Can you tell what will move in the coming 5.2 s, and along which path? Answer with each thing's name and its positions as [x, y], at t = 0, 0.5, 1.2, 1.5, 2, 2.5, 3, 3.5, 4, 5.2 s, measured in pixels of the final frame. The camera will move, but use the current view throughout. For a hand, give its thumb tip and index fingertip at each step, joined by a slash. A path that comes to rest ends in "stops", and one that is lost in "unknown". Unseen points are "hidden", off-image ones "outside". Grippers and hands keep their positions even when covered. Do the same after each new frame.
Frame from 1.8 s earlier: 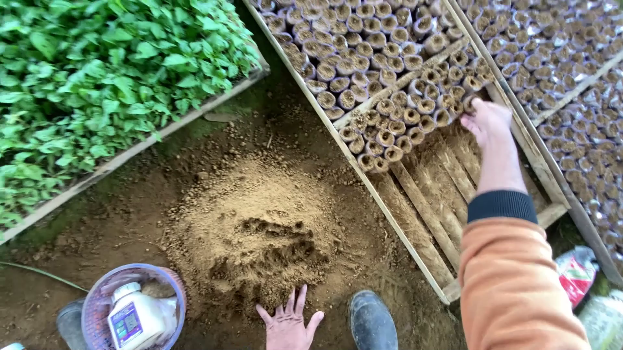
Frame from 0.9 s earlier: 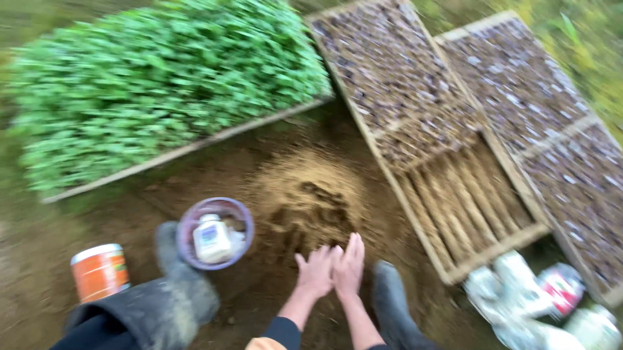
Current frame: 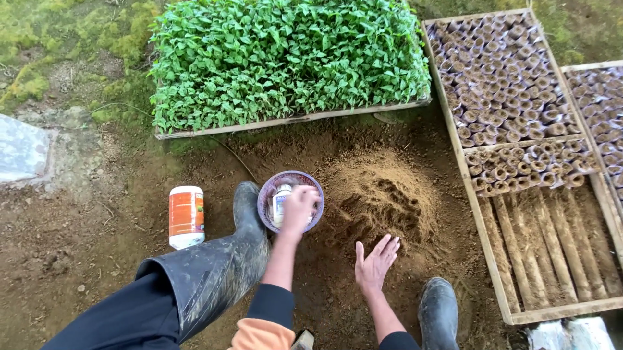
small clear plastic seedling bag: hidden hidden hidden [278, 198] [383, 209] [418, 200] [409, 199] [402, 203] [404, 199] [401, 196]
left hand: [312, 193]/[316, 187] [268, 201]/[269, 196] [268, 206]/[271, 204] [277, 202]/[279, 199] [380, 205]/[381, 211] [421, 197]/[418, 201] [406, 198]/[405, 199] [402, 193]/[404, 195] [399, 181]/[400, 177] [395, 183]/[400, 172]
right hand: [360, 243]/[391, 235] [375, 225]/[402, 220] [383, 226]/[407, 220] [389, 222]/[408, 214] [386, 211]/[382, 211] [416, 205]/[424, 206] [414, 198]/[412, 200] [406, 204]/[401, 206] [408, 203]/[406, 205] [390, 201]/[397, 194]

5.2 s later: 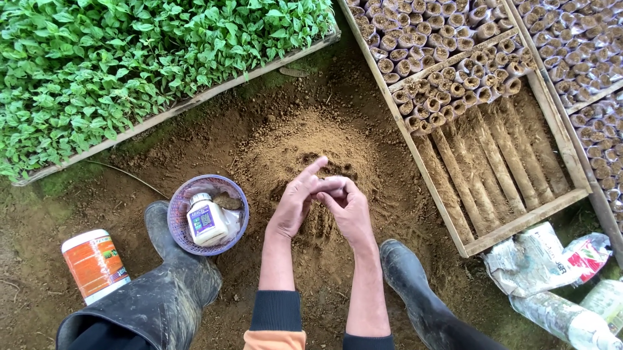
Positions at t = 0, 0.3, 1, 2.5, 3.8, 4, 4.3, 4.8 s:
small clear plastic seedling bag: [329, 186] [325, 185] [322, 211] [317, 204] stops
left hand: [317, 176]/[323, 156] [300, 170]/[307, 151] [338, 248]/[329, 226] [328, 234]/[318, 225] [325, 230]/[323, 215] stops
right hand: [319, 195]/[325, 183] [346, 189]/[360, 171] [340, 193]/[342, 184] [330, 232]/[326, 176] [330, 218]/[324, 192] [342, 219]/[321, 199] [329, 226]/[314, 180] [332, 204]/[333, 187]

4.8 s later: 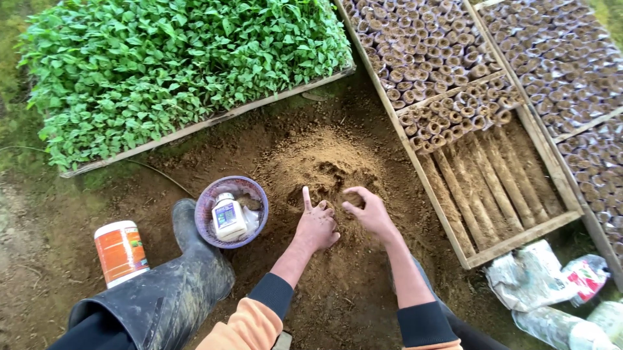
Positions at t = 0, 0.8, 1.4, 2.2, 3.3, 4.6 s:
small clear plastic seedling bag: [328, 208] [328, 205] [327, 207] [327, 205] [329, 207] [317, 201]
left hand: [334, 235]/[329, 224] [335, 229]/[329, 221] [324, 227]/[329, 214] [329, 226]/[329, 220] [311, 199]/[323, 202] [305, 186]/[322, 189]
right hand: [342, 209]/[343, 193] [341, 226]/[339, 198] [349, 218]/[331, 204] [344, 215]/[340, 203] [340, 211]/[336, 206] [336, 214]/[338, 205]

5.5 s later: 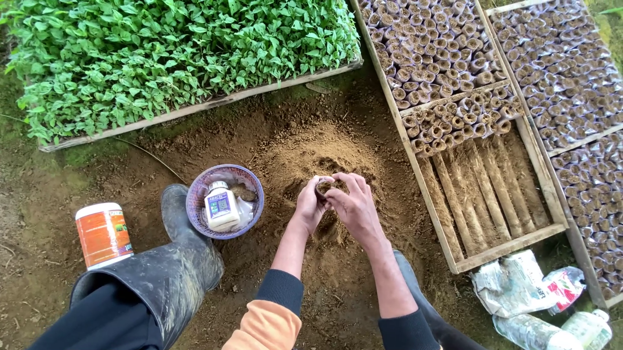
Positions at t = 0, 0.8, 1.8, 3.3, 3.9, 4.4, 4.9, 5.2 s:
small clear plastic seedling bag: [324, 191] [317, 195] [325, 200] [330, 196] [331, 198] [324, 194] [304, 187] [319, 194]
left hand: [315, 176]/[330, 180] [314, 178]/[324, 188] [325, 185]/[335, 189] [335, 182]/[332, 196] [334, 183]/[334, 192] [325, 180]/[333, 188] [304, 173]/[313, 180] [318, 180]/[327, 187]
right hand: [329, 197]/[328, 198] [341, 205]/[350, 188] [334, 199]/[333, 185] [339, 204]/[336, 202] [352, 198]/[330, 195] [343, 207]/[322, 190] [337, 214]/[328, 204] [340, 193]/[339, 186]

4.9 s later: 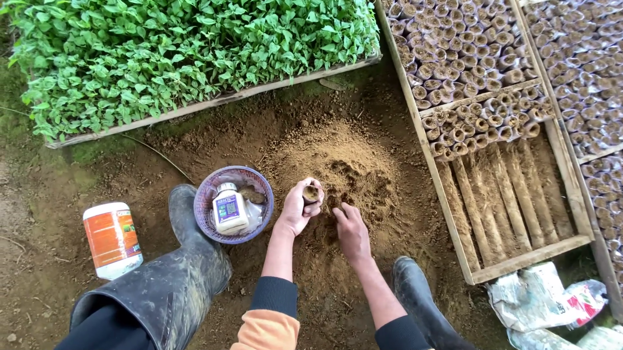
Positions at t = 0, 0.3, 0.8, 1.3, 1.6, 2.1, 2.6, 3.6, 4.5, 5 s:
small clear plastic seedling bag: [311, 193] [325, 200] [341, 203] [339, 201] [337, 202] [338, 202] [337, 203] [323, 197] [334, 205] [331, 203]
left hand: [311, 179]/[319, 186] [325, 186]/[334, 193] [343, 186]/[351, 190] [338, 186]/[348, 189] [338, 186]/[342, 193] [339, 187]/[347, 192] [336, 187]/[344, 191] [324, 183]/[331, 192] [333, 192]/[341, 196] [328, 190]/[339, 192]
right hand: [342, 219]/[334, 208] [348, 203]/[348, 195] [334, 219]/[341, 197] [329, 221]/[332, 198] [338, 217]/[344, 192] [332, 221]/[334, 196] [324, 227]/[329, 198] [347, 214]/[343, 203] [327, 218]/[334, 196] [326, 218]/[326, 199]

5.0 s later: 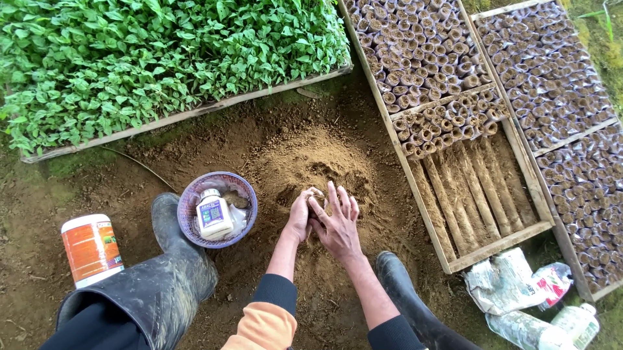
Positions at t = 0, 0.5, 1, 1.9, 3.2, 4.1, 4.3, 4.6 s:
small clear plastic seedling bag: [314, 204] [313, 201] [314, 199] [311, 192] [303, 192] [318, 196] stops
left hand: [312, 192]/[322, 194] [312, 191]/[322, 194] [313, 190]/[322, 192] [308, 183]/[315, 187] [299, 181]/[307, 184] [314, 183]/[322, 187] [317, 185]/[324, 188] [320, 184]/[330, 188]
right hand: [311, 218]/[310, 199] [312, 215]/[312, 192] [311, 215]/[314, 193] [310, 210]/[316, 183] [328, 204]/[345, 184] [309, 207]/[329, 179] [311, 207]/[321, 183] [312, 209]/[316, 187]

